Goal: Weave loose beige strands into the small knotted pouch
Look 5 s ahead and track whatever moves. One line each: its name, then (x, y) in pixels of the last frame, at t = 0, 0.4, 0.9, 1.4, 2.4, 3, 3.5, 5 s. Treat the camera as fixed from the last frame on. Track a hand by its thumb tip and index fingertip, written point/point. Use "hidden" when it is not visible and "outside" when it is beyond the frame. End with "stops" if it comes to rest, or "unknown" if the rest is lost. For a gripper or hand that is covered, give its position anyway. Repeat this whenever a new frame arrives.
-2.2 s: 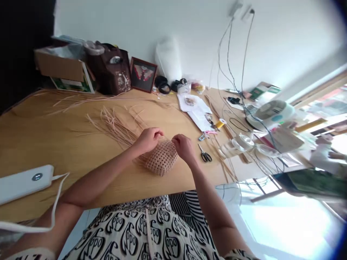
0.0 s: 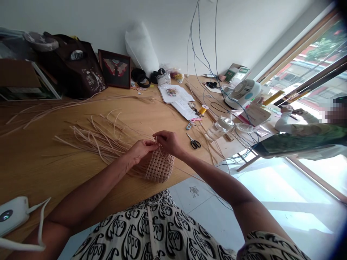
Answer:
small beige woven pouch with loose strands: (159, 165) (159, 167) (156, 155) (151, 150) (167, 170) (162, 160) (161, 159) (156, 160)
left hand: (161, 147)/(160, 147) (162, 148)/(161, 148) (155, 141)/(150, 142) (146, 136)/(143, 137) (161, 157)/(163, 162) (161, 147)/(158, 149) (161, 148)/(155, 147) (155, 147)/(156, 142)
right hand: (160, 138)/(153, 137) (160, 142)/(155, 140) (177, 176)/(172, 178) (127, 213)/(112, 210) (157, 152)/(155, 156) (159, 140)/(159, 142) (159, 136)/(158, 138) (162, 137)/(161, 140)

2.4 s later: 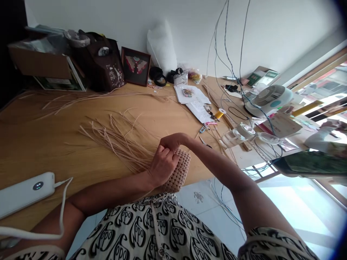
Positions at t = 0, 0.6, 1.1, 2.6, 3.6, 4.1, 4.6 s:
small beige woven pouch with loose strands: (177, 170) (173, 160) (172, 158) (167, 159) (169, 160) (173, 159) (172, 157)
left hand: (173, 156)/(173, 162) (173, 146)/(170, 148) (173, 147)/(167, 145) (167, 146)/(168, 141) (172, 149)/(169, 146) (170, 147)/(171, 146) (170, 145)/(168, 145)
right hand: (168, 151)/(166, 154) (171, 139)/(171, 142) (172, 136)/(170, 137) (175, 137)/(173, 139) (179, 135)/(180, 133) (171, 142)/(168, 145) (176, 133)/(177, 136)

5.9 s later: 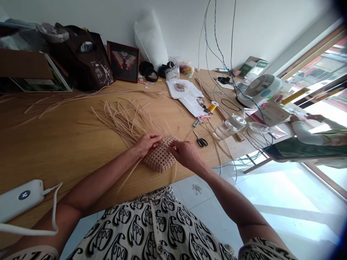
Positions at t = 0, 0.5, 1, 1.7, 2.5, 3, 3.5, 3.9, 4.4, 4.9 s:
left hand: (164, 138)/(163, 140) (162, 139)/(158, 140) (162, 137)/(158, 139) (163, 137)/(161, 139) (163, 137)/(163, 140) (163, 139)/(164, 142) (163, 142)/(163, 145) (161, 141)/(160, 142) (162, 140)/(159, 140) (160, 138)/(155, 142)
right hand: (171, 147)/(171, 150) (150, 160)/(146, 160) (172, 123)/(173, 129) (162, 140)/(160, 139) (163, 134)/(163, 129) (163, 131)/(160, 132) (157, 97)/(154, 92) (223, 112)/(219, 108) (205, 171)/(201, 171) (159, 139)/(159, 141)

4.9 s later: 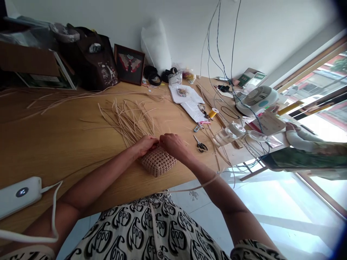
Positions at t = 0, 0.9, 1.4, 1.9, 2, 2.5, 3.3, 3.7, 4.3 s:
small beige woven pouch with loose strands: (159, 160) (163, 161) (165, 162) (166, 165) (166, 164) (165, 164) (166, 167) (164, 165) (161, 163)
left hand: (162, 141)/(157, 144) (166, 141)/(165, 146) (169, 143)/(166, 148) (172, 148)/(166, 150) (173, 148)/(166, 151) (171, 146)/(167, 150) (172, 150)/(171, 144) (169, 145)/(166, 149) (169, 143)/(165, 146)
right hand: (161, 142)/(161, 143) (177, 141)/(175, 143) (160, 136)/(161, 139) (153, 135)/(155, 137) (155, 134)/(156, 137) (175, 146)/(174, 150) (157, 140)/(158, 140) (163, 134)/(161, 136) (170, 136)/(170, 140)

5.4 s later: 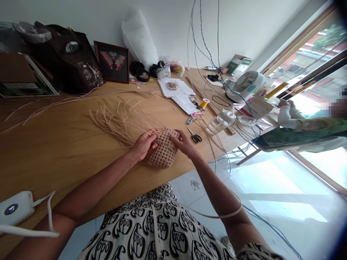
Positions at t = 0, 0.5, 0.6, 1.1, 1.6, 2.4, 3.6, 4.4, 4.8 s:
small beige woven pouch with loose strands: (162, 148) (171, 144) (171, 143) (169, 149) (165, 154) (162, 157) stops
left hand: (161, 136)/(162, 130) (112, 102)/(119, 114) (135, 114)/(138, 118) (161, 141)/(157, 150) (163, 142)/(160, 144) (162, 141)/(158, 144) (164, 143)/(161, 143) (165, 143)/(162, 142) (165, 142)/(161, 138)
right hand: (171, 137)/(173, 132) (175, 134)/(181, 126) (174, 134)/(180, 125) (171, 136)/(176, 128) (175, 138)/(174, 139) (165, 137)/(166, 138) (152, 130)/(153, 133) (163, 132)/(157, 123) (170, 139)/(164, 138)

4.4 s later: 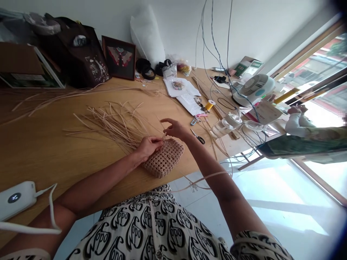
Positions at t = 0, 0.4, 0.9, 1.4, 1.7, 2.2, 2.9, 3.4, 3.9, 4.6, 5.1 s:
right hand: (165, 132)/(160, 122) (172, 139)/(165, 137) (182, 154)/(187, 161) (165, 158)/(167, 162) (163, 156)/(164, 159) (168, 135)/(169, 139) (172, 142)/(171, 145) (161, 145)/(160, 146) (165, 139)/(167, 136) (155, 124)/(159, 130) (163, 124)/(162, 130)

